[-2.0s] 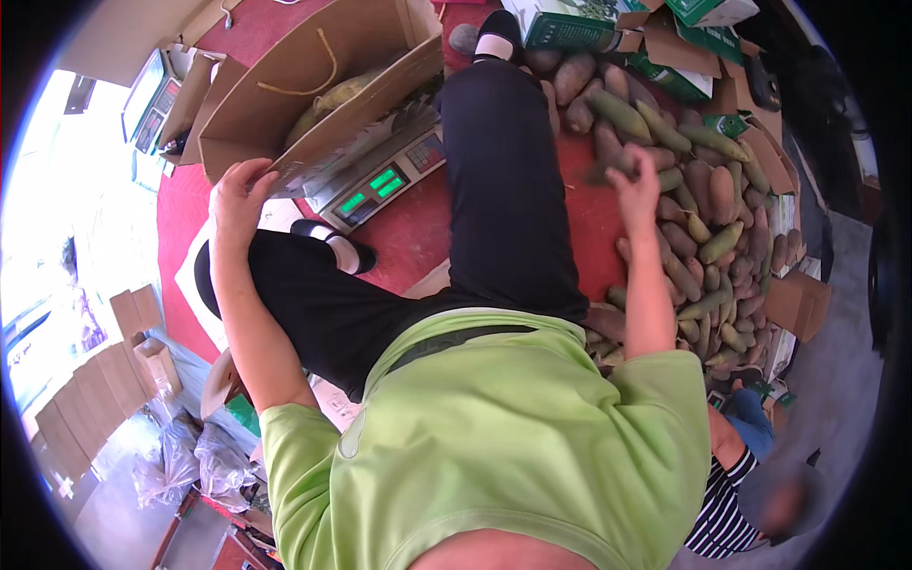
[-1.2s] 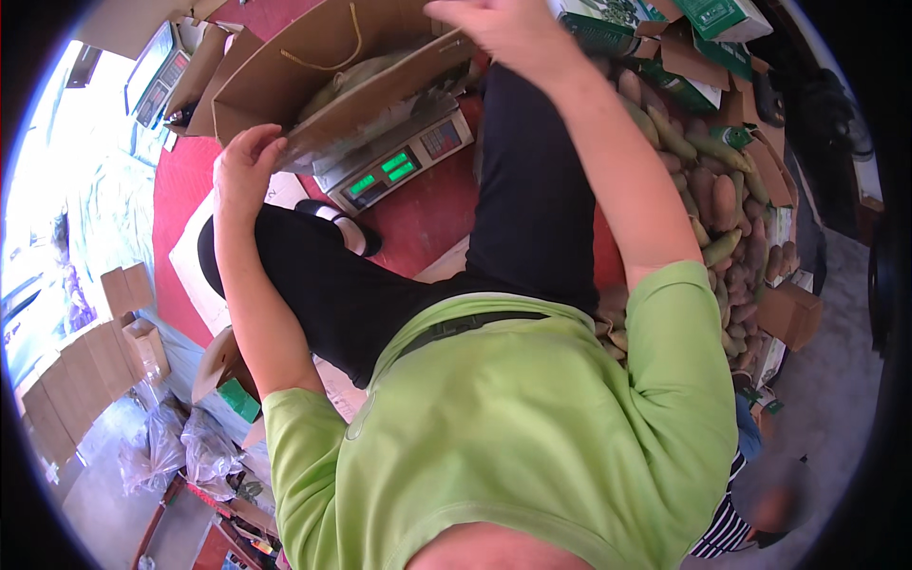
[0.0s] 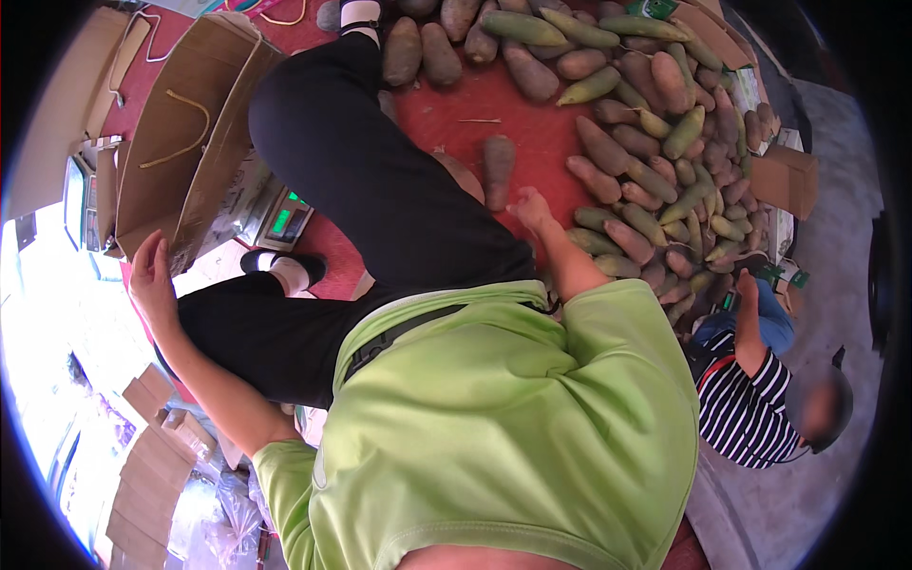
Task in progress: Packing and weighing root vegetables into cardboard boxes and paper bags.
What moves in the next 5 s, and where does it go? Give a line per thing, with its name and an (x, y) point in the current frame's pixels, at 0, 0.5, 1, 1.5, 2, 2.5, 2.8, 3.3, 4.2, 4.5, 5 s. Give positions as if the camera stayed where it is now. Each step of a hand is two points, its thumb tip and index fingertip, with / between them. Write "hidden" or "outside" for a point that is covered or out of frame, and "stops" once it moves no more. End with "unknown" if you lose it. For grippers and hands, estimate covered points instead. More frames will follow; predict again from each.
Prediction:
open brown cardboard box with yellow rope handles: (192, 142) (196, 164) (191, 155) (179, 151) (181, 163) (189, 163) (190, 164) (187, 177) (192, 153) stops
thick purple-brown radish: (497, 171) (515, 167) (521, 156) (476, 13) (193, 93) (197, 170) stops
left hand: (161, 242)/(157, 233) (162, 248)/(160, 240) (165, 240)/(162, 234) (172, 244)/(172, 241) (171, 240)/(169, 235) (162, 243)/(160, 237) (160, 249)/(158, 243) (158, 262)/(155, 257) (149, 244)/(145, 240) (148, 248)/(138, 243) (141, 269)/(119, 264)
right hand: (507, 208)/(519, 192) (501, 195)/(526, 179) (515, 157)/(514, 163) (479, 9)/(466, 12) (165, 107)/(185, 101) outside (530, 149)/(526, 149) (495, 186)/(487, 190) outside outside (245, 35)/(267, 13)

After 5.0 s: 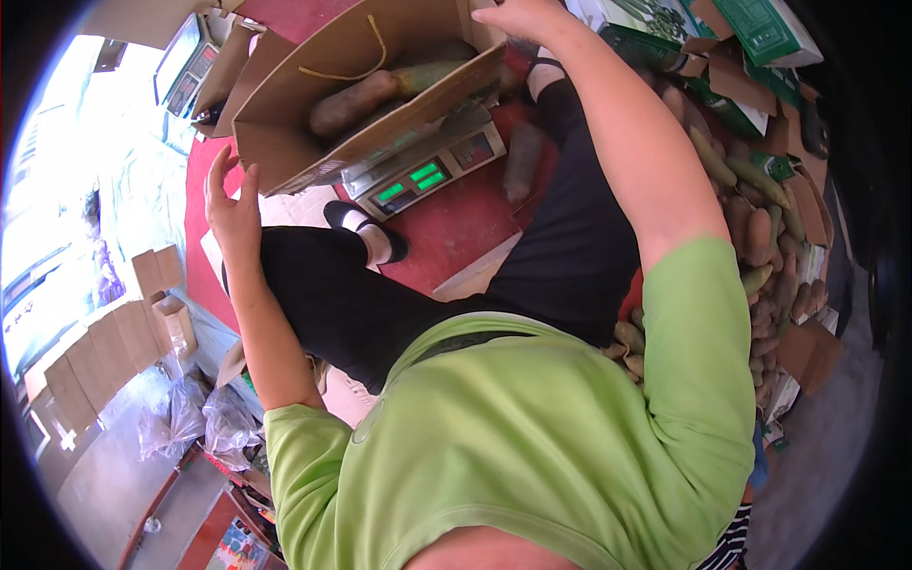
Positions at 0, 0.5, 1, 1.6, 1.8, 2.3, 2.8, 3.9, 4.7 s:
open brown cardboard box with yellow rope handles: (368, 97) (369, 82) (357, 90) (237, 194) (246, 254) (268, 276) (230, 283) stops
left hand: (253, 166)/(229, 147) (263, 164)/(258, 182) (274, 162)/(279, 179) (209, 282)/(209, 278) (207, 331)/(208, 325) (224, 321)/(222, 323) (232, 222)/(230, 210) (311, 166)/(308, 150) (297, 172)/(292, 157)
right hand: (476, 16)/(499, 8) (490, 14)/(508, 14) (494, 14)/(512, 12) (280, 113)/(300, 101) (275, 193)/(286, 186) (321, 149)/(329, 145) (590, 1)/outside outside unknown

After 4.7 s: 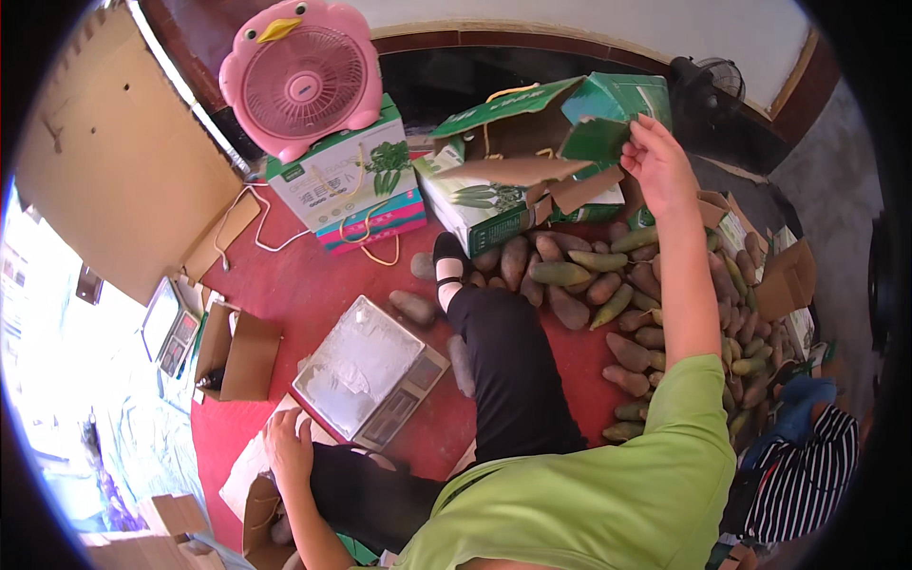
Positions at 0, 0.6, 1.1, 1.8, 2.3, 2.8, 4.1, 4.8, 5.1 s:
green and white printed gift box with flaps: (549, 135) (333, 364) (341, 342) (369, 346) (363, 353) stops
long yellowish-green radish: hidden hidden hidden (638, 409) (638, 409) (638, 409) (637, 408) (561, 266) (400, 280)
left hand: (306, 423)/(299, 413) (305, 442)/(293, 427) (294, 417)/(292, 411) (295, 414)/(292, 402) (287, 420)/(282, 408) (279, 419)/(273, 408) (285, 423)/(282, 409) (298, 429)/(297, 410) (295, 425)/(292, 410)
right hand: (634, 125)/(633, 120) (380, 287)/(378, 281) (387, 280)/(378, 264) (555, 407)/(555, 408) (564, 425)/(562, 425) (620, 433)/(622, 431) (648, 380)/(646, 394) (635, 234)/(626, 266) (413, 225)/(397, 242)

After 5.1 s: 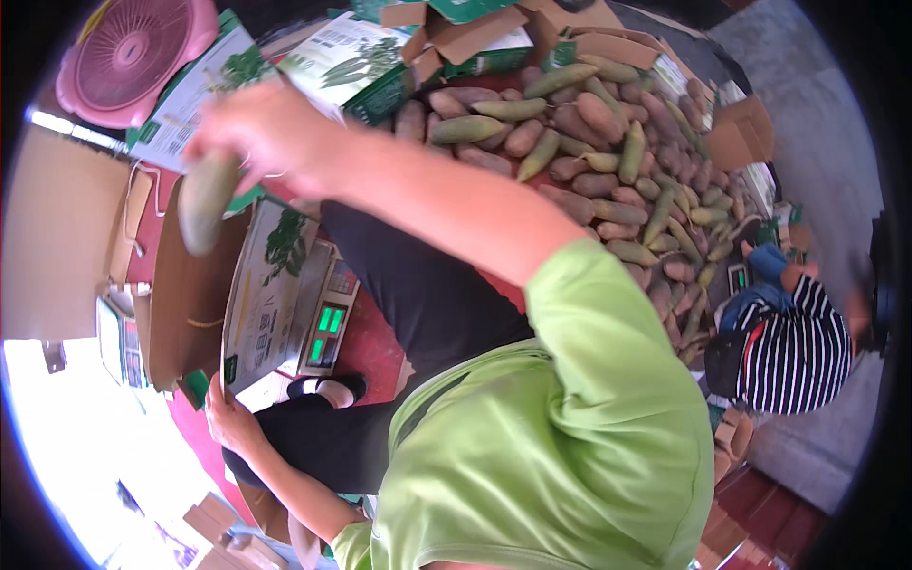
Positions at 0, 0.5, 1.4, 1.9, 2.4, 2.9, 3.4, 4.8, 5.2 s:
green and white printed gift box with flaps: (235, 292) (239, 305) (227, 299) (228, 302) (234, 302) (233, 300) (234, 325) (227, 305) (230, 304)
dull green radish: (543, 331) (543, 331) (543, 331) (543, 331) (528, 309) (457, 181) (171, 231) hidden hidden
left hand: (223, 389)/(216, 374) (222, 393)/(214, 377) (208, 400)/(201, 394) (210, 400)/(202, 394) (219, 406)/(210, 394) (229, 404)/(219, 387) (227, 404)/(220, 387) (209, 399)/(201, 394) (214, 398)/(206, 391)
right hand: (199, 127)/(197, 154) (172, 287)/(174, 280) (548, 312)/(548, 312) (534, 321)/(541, 311) (523, 326)/(532, 306) (474, 184)/(482, 154) (179, 249)/(165, 182) (586, 309)/(594, 303) (573, 311)/(590, 303)

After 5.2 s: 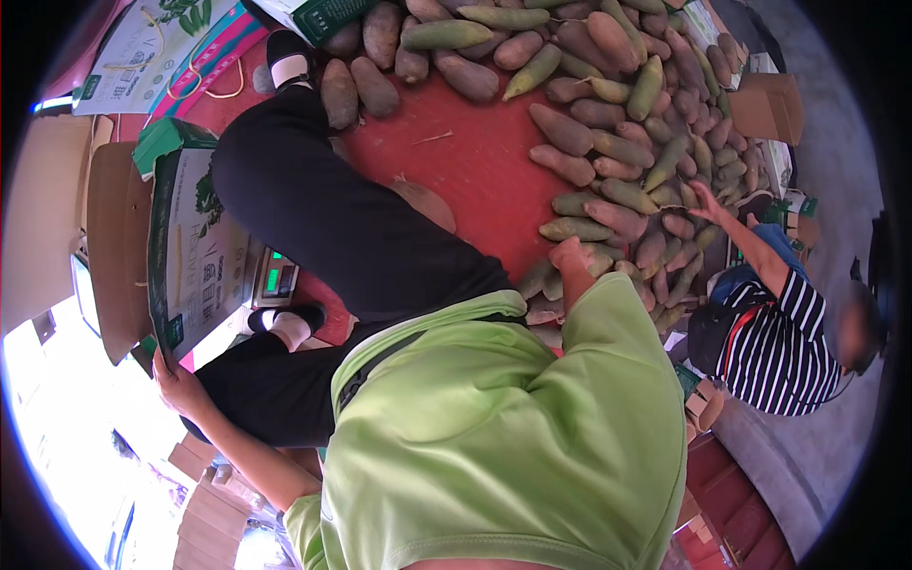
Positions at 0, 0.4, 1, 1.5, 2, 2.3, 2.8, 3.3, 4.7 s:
green and white printed gift box with flaps: (174, 249) (175, 247) (172, 248) (171, 255) (176, 261) (167, 266) (160, 272) (161, 276) (174, 243)
pale green radish: (536, 276) (536, 276) (536, 276) (521, 245) (470, 235) (400, 223) (107, 199) (104, 263) hidden
large green radish: (554, 284) (554, 284) (554, 284) (554, 284) hidden hidden hidden hidden (555, 261)
right hand: (555, 246)/(575, 239) (546, 240)/(563, 237) (551, 224)/(556, 220) (534, 226)/(538, 224) (489, 238)/(499, 226) (508, 213)/(509, 202) (271, 27)/outside (102, 264)/(70, 252) (568, 268)/(566, 248)

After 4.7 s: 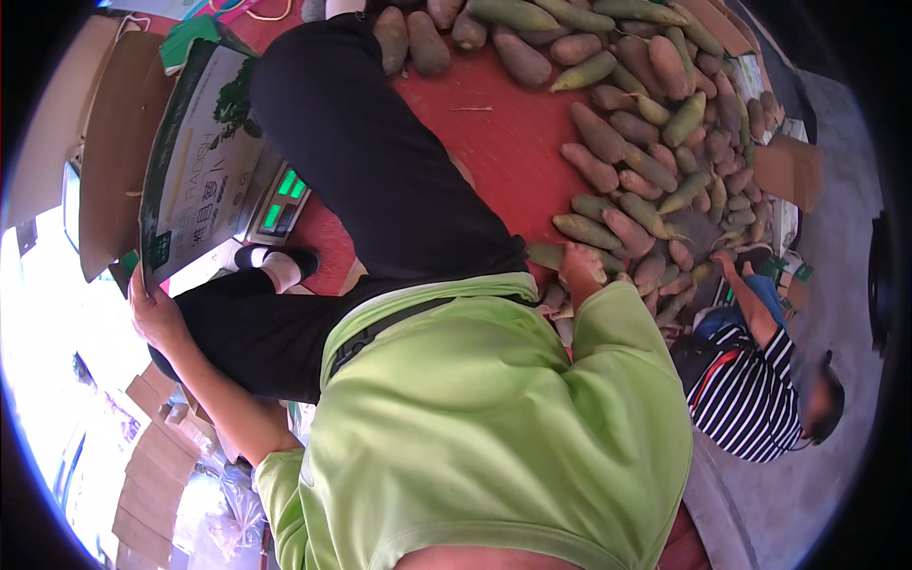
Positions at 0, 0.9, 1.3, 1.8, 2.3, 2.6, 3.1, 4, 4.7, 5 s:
green and white printed gift box with flaps: (178, 157) (165, 167) (151, 174) (145, 180) (157, 176) (171, 162) stops
large green radish: (556, 258) (568, 235) (554, 172) outside (161, 177) hidden hidden hidden hidden hidden
tapered reddish radish: (590, 167) (590, 167) (590, 167) (590, 167) (590, 167) (590, 167) (590, 167) (590, 167) (573, 176) (562, 169)
left hand: (146, 273)/(139, 260) (153, 282)/(146, 260) (164, 280)/(154, 261) (168, 281)/(155, 263) (158, 283)/(148, 260) (155, 282)/(148, 262) (147, 279)/(142, 267) (147, 288)/(138, 277) stops
right hand: (568, 267)/(569, 247) (571, 233)/(580, 220) (551, 171)/(555, 154) unknown

